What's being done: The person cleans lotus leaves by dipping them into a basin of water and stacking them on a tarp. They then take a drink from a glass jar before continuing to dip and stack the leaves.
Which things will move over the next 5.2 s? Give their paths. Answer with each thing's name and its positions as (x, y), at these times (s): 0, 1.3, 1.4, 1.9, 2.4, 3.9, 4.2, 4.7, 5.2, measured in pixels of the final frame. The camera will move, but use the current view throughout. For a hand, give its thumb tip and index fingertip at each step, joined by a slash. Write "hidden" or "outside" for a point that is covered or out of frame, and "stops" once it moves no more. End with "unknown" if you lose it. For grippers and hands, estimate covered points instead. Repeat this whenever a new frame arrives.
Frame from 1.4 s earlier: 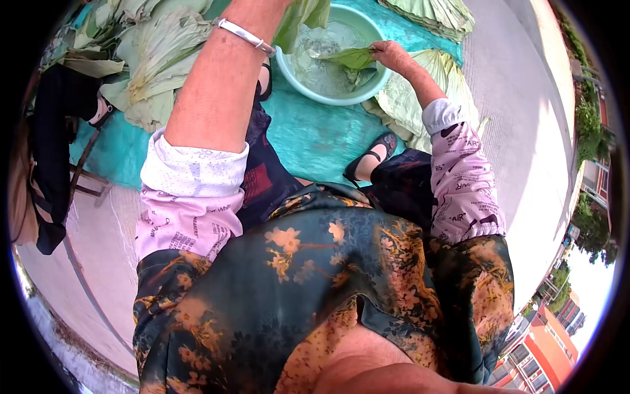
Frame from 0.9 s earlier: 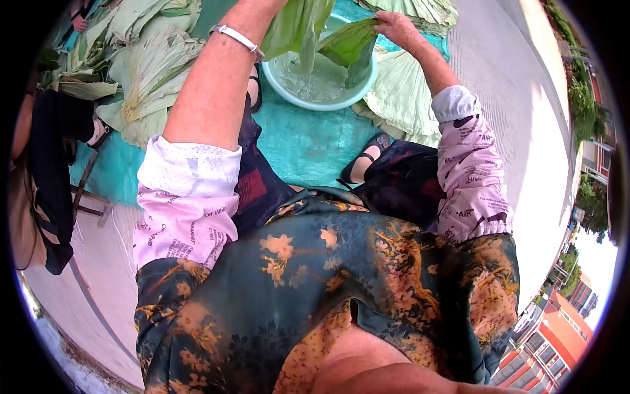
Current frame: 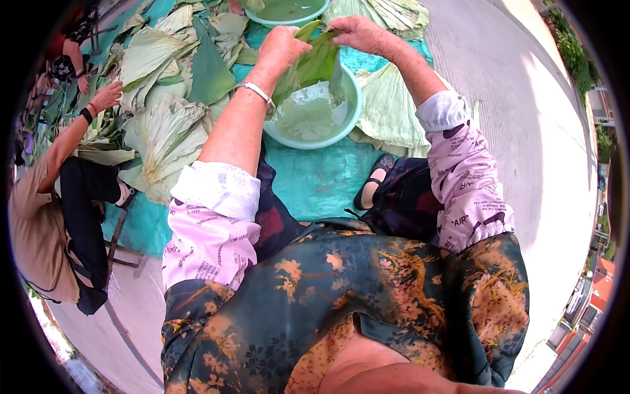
large lotus leaf with a dark spot: (313, 61) (318, 52) (324, 53) (405, 77) (394, 94) (419, 111) stops
smaller folded green lotus leaf: (287, 77) (273, 91) (278, 91) (348, 102) (348, 83) (280, 78) (291, 84) (292, 90) (285, 94)
left hand: (308, 48)/(303, 37) (301, 34)/(298, 23) (303, 38)/(301, 28) (386, 56)/(383, 47) (379, 53)/(376, 46) (269, 58)/(269, 54) (268, 63)/(268, 60) (278, 69)/(274, 68) (343, 107)/(337, 101)
right hand: (335, 40)/(327, 32) (349, 49)/(349, 43) (352, 52)/(353, 47) (442, 77)/(443, 77) (432, 89)/(434, 84) (297, 58)/(290, 47) (294, 56)/(293, 51) (284, 57)/(287, 47) (278, 84)/(277, 77)

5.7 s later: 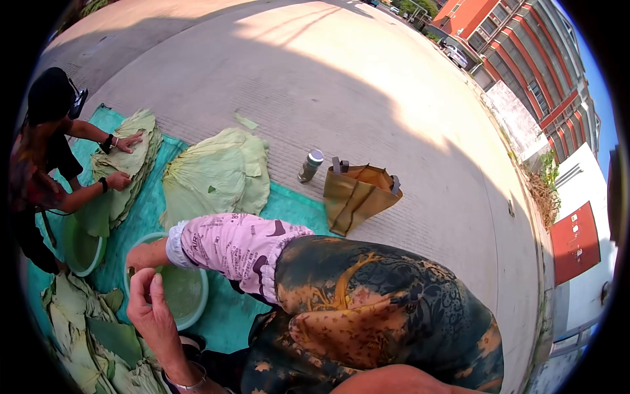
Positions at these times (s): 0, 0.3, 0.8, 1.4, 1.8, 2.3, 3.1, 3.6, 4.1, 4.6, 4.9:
smaller folded green lotus leaf: (169, 281) (169, 264) (168, 258) (190, 278) hidden hidden hidden (191, 252) (166, 279) stops
left hand: (155, 277)/(153, 275) (158, 261)/(157, 261) (160, 237)/(162, 233) (177, 224)/(180, 221) (172, 227)/(174, 224) (173, 234)/(174, 229) (169, 237)/(169, 232) (179, 219)/(180, 215) (202, 235)/(201, 236) (191, 243)/(189, 240) (172, 243)/(171, 240)
right hand: (141, 276)/(136, 273) (135, 260)/(132, 257) (134, 247)/(134, 241) (149, 252)/(150, 251) (149, 256)/(150, 255) (149, 261)/(149, 260) (151, 264)/(150, 262) (153, 251)/(151, 249) (184, 275)/(182, 272) (184, 276)/(181, 272) (175, 264)/(171, 259)

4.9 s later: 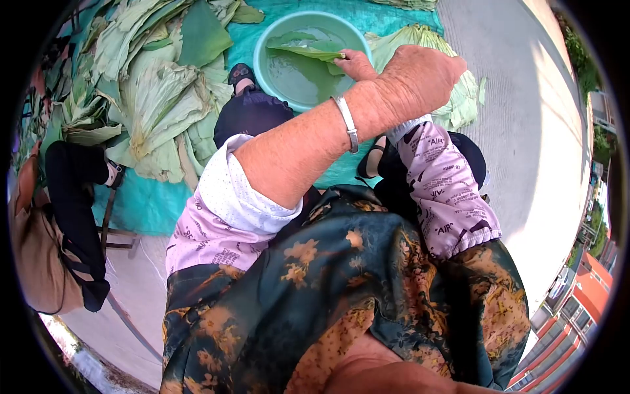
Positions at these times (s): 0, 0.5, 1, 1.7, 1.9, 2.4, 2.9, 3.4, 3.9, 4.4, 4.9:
smaller folded green lotus leaf: (310, 52) (347, 48) (391, 32) (496, 107) (479, 97) (494, 111) (483, 103) (487, 104) (507, 111) (509, 109) (505, 113)
left hand: (440, 77)/(441, 75) outside (389, 0)/outside (395, 78)/(402, 67) (389, 99)/(398, 89) (412, 139)/(418, 132) (422, 133)/(422, 122) (419, 132)/(416, 124) (423, 136)/(415, 125) (422, 135)/(420, 125) (417, 150)/(417, 129)
right hand: (336, 61)/(337, 56) (363, 30)/(362, 27) (436, 18)/(433, 14) (508, 79)/(507, 73) (490, 67)/(490, 60) (506, 84)/(511, 79) (507, 103)/(508, 99) (519, 97)/(521, 95) (488, 120)/(494, 119) (504, 124)/(498, 122) (464, 132)/(475, 123)

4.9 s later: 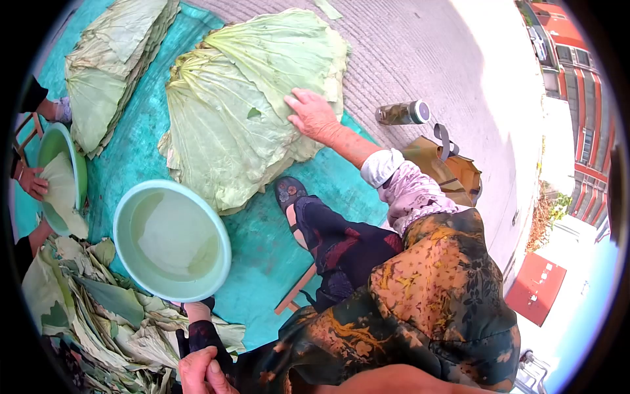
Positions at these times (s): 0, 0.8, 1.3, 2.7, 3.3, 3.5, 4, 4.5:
left hand: (215, 365)/(204, 352) outside unknown
right hand: (289, 118)/(286, 99) (320, 179)/(313, 154) (312, 307)/(296, 288) (292, 300)/(275, 276) (295, 305)/(277, 279) (293, 309)/(274, 282) (377, 136)/(379, 121) (408, 129)/(406, 119)

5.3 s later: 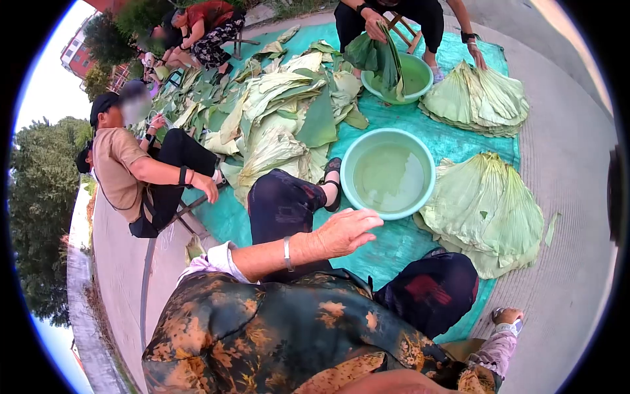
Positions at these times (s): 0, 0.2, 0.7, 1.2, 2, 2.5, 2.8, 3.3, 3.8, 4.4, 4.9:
glass jar with tea leaves: (497, 317) (496, 319) (522, 291) (419, 242) (376, 249) (409, 257) (390, 241) (242, 159) (54, 187) hidden hidden
round metal jar lid: (518, 324) (519, 323) (553, 302) (482, 222) (437, 203) (433, 249) (409, 276) (470, 184) (476, 180) (488, 194) hidden
left hand: (372, 240)/(382, 223) (367, 241)/(376, 224) (410, 250)/(424, 221) (408, 248)/(425, 183) (400, 239)/(410, 194) (404, 245)/(414, 190) (390, 241)/(401, 193) (314, 235)/(321, 137) (224, 230)/(196, 93) (151, 226)/(88, 84) unknown
right hand: (501, 317)/(510, 314) (499, 312)/(508, 312) (528, 296)/(538, 280) (437, 248)/(440, 214) (367, 201)/(372, 155) (400, 235)/(430, 201) (413, 228)/(405, 152) (511, 194)/(500, 174) (519, 196)/(506, 179) (519, 207)/(509, 186) (523, 209)/(514, 188)

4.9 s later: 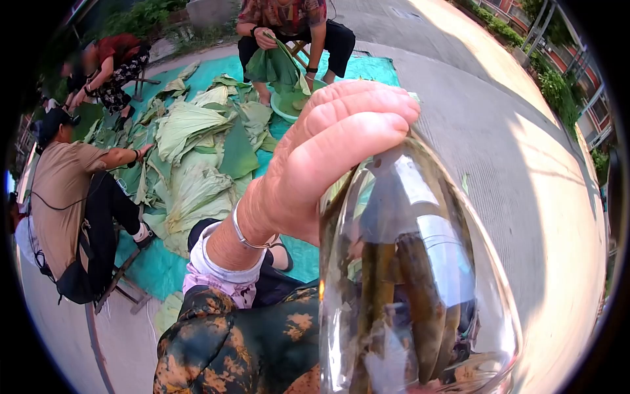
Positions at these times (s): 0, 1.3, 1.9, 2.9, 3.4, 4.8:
glass jar with tea leaves: (415, 276) (442, 243) (450, 248) (424, 250) (383, 195) (404, 265)
left hand: (401, 202)/(399, 124) (390, 161)/(437, 98) (377, 255)/(447, 103) (403, 203)/(404, 124) (368, 235)/(344, 157) (386, 210)/(365, 138)

